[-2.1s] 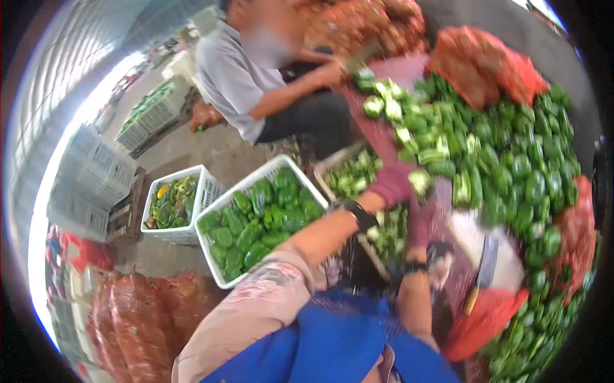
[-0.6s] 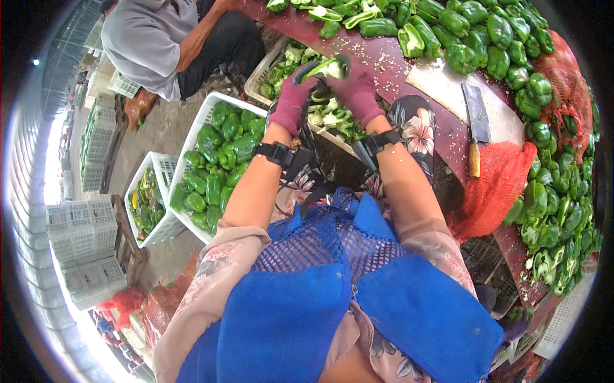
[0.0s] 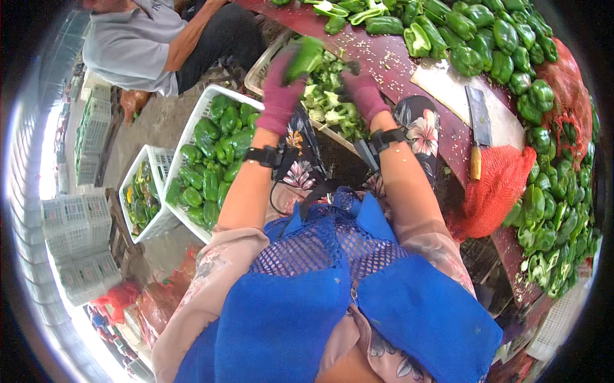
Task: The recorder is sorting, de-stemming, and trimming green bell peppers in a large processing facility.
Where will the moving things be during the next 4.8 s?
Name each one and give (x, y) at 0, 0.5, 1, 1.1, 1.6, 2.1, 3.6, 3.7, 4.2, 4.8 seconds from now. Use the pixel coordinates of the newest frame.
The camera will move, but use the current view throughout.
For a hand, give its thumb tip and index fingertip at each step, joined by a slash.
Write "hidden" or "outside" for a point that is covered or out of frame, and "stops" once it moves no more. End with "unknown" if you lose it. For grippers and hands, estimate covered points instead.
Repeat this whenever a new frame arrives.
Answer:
green pepper half: (305, 57) (329, 77) (216, 132) hidden hidden hidden hidden hidden hidden hidden
green pepper half: (416, 40) (416, 40) (416, 40) (416, 40) (416, 40) (393, 37) (331, 75) (336, 75) hidden hidden
left hand: (299, 74)/(294, 50) (315, 96)/(325, 66) (230, 143)/(221, 133) (219, 138)/(213, 130) (412, 46)/(415, 23) (379, 27)/(376, 25) (299, 93)/(302, 66) (307, 98)/(322, 71) (211, 125)/(201, 107) (249, 101)/(244, 93)
right hand: (339, 71)/(348, 65) (354, 73)/(358, 67) (353, 72)/(361, 65) (349, 70)/(356, 61) (354, 84)/(355, 77) (352, 79)/(357, 74) (342, 79)/(351, 62) (341, 81)/(348, 63) (345, 73)/(356, 66) (344, 72)/(356, 61)

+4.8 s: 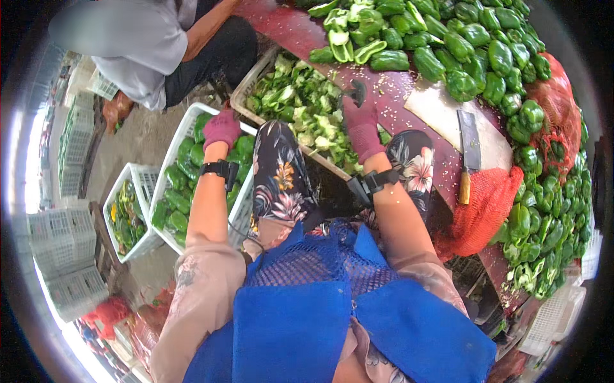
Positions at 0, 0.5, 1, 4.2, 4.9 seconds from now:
green pepper half: (341, 47) (336, 39) (336, 74) hidden hidden
long green pepper piece: (369, 51) (369, 51) (369, 51) (342, 45) (335, 76)
left hand: (239, 119)/(234, 110) (363, 59)/(357, 47) (322, 96)/(318, 80) (343, 46)/(320, 26) (320, 92)/(318, 68)
right hand: (342, 96)/(354, 83) (374, 92)/(379, 86) (342, 89)/(343, 79) (368, 93)/(370, 86) (331, 94)/(351, 72)

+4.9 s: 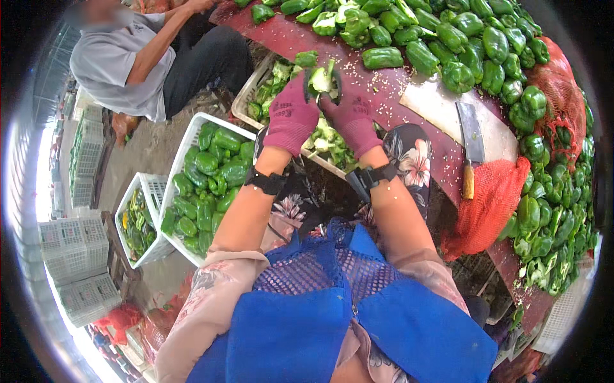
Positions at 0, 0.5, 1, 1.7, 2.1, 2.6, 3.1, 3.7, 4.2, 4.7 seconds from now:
long green pepper piece: (323, 79) (323, 99) (300, 107) (221, 138) hidden hidden hidden hidden hidden hidden
small green pepper piece: (306, 58) (306, 58) (306, 58) (306, 58) (306, 58) (306, 58) (302, 57) (302, 111) (306, 116) (287, 114)
left hand: (311, 96)/(308, 72) (320, 120)/(312, 89) (292, 115)/(295, 89) (218, 145)/(212, 122) (180, 191)/(169, 178) (216, 152)/(201, 144) (302, 62)/(302, 48) (289, 110)/(298, 102) (300, 117)/(308, 108) (291, 126)/(286, 102)
right hand: (323, 96)/(342, 73) (319, 109)/(338, 83) (327, 93)/(330, 83) (328, 100)/(338, 84) (336, 93)/(339, 81) (334, 96)/(341, 82) (335, 95)/(341, 83) (302, 127)/(311, 95) (309, 131)/(318, 110) (329, 108)/(343, 92)

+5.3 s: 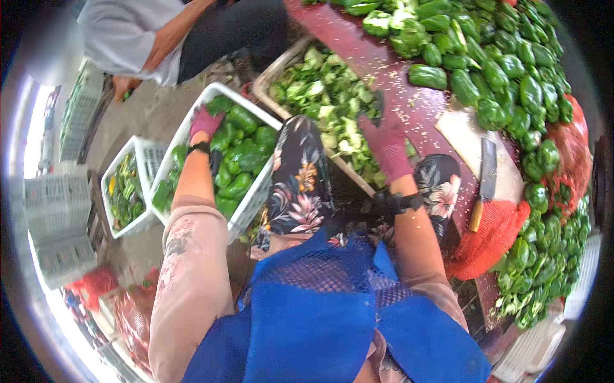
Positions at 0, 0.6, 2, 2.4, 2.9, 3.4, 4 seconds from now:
long green pepper half: (427, 77) (430, 76) (347, 118) (334, 92) (353, 89) (234, 82) hidden
left hand: (220, 113)/(203, 101) (424, 88)/(425, 60) (334, 113)/(337, 98) (324, 94)/(335, 87) (349, 115)/(360, 113) (241, 93)/(222, 73) (243, 65)/(228, 53)
right hand: (362, 117)/(386, 93) (395, 114)/(397, 107) (380, 97)/(374, 96) (358, 108)/(370, 88) (348, 122)/(355, 109) (361, 128)/(370, 108) (361, 121)/(378, 101)

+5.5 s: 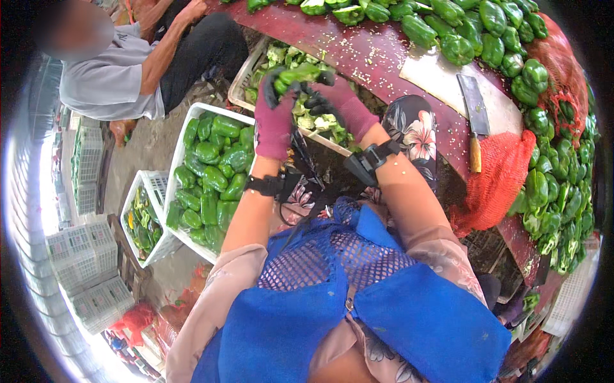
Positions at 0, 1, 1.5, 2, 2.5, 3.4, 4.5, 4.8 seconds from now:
green pepper half: (297, 75) (294, 78) (271, 86) (191, 120) (202, 122) hidden hidden hidden
green pepper half: (349, 14) (349, 14) (349, 14) (349, 14) (349, 14) (349, 14) (316, 69) (302, 68)
left hand: (296, 87)/(279, 71) (282, 88)/(274, 78) (271, 94)/(263, 89) (194, 118)/(181, 115) (209, 121)/(193, 127) (251, 67)/(239, 58) (297, 69)/(283, 51) (296, 73)/(294, 64)
right hand: (307, 86)/(310, 81) (310, 83)/(316, 77) (316, 85)/(328, 66) (327, 83)/(333, 72) (327, 87)/(334, 77) (332, 82)/(335, 74) (328, 62)/(327, 57) (313, 75)/(331, 59)

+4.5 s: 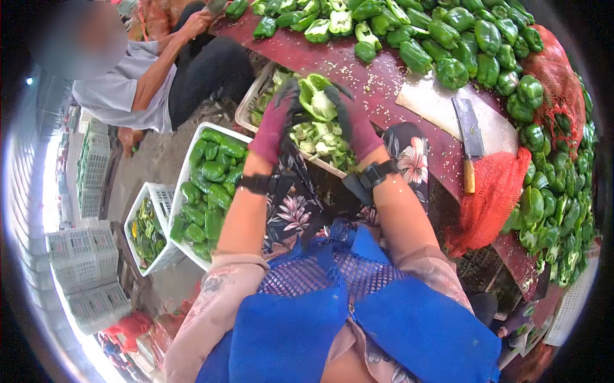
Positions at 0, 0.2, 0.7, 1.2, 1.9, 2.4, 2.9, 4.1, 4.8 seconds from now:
green pepper half: (317, 97) (304, 95) (321, 100) (319, 110) (324, 100) (312, 106) (280, 101) hidden hidden
left hand: (298, 97)/(286, 80) (298, 101)/(297, 91) (320, 103)/(316, 90) (306, 110)/(315, 103) (319, 107)/(316, 92) (297, 102)/(301, 101) (290, 118)/(287, 101) (216, 186)/(202, 174) (350, 67)/(339, 40)
right hand: (328, 90)/(327, 84) (314, 102)/(332, 86) (317, 108)/(337, 91) (311, 116)/(324, 94) (319, 104)/(329, 95) (316, 104)/(321, 95) (307, 111)/(318, 95) (338, 100)/(338, 98) (346, 105)/(346, 99)

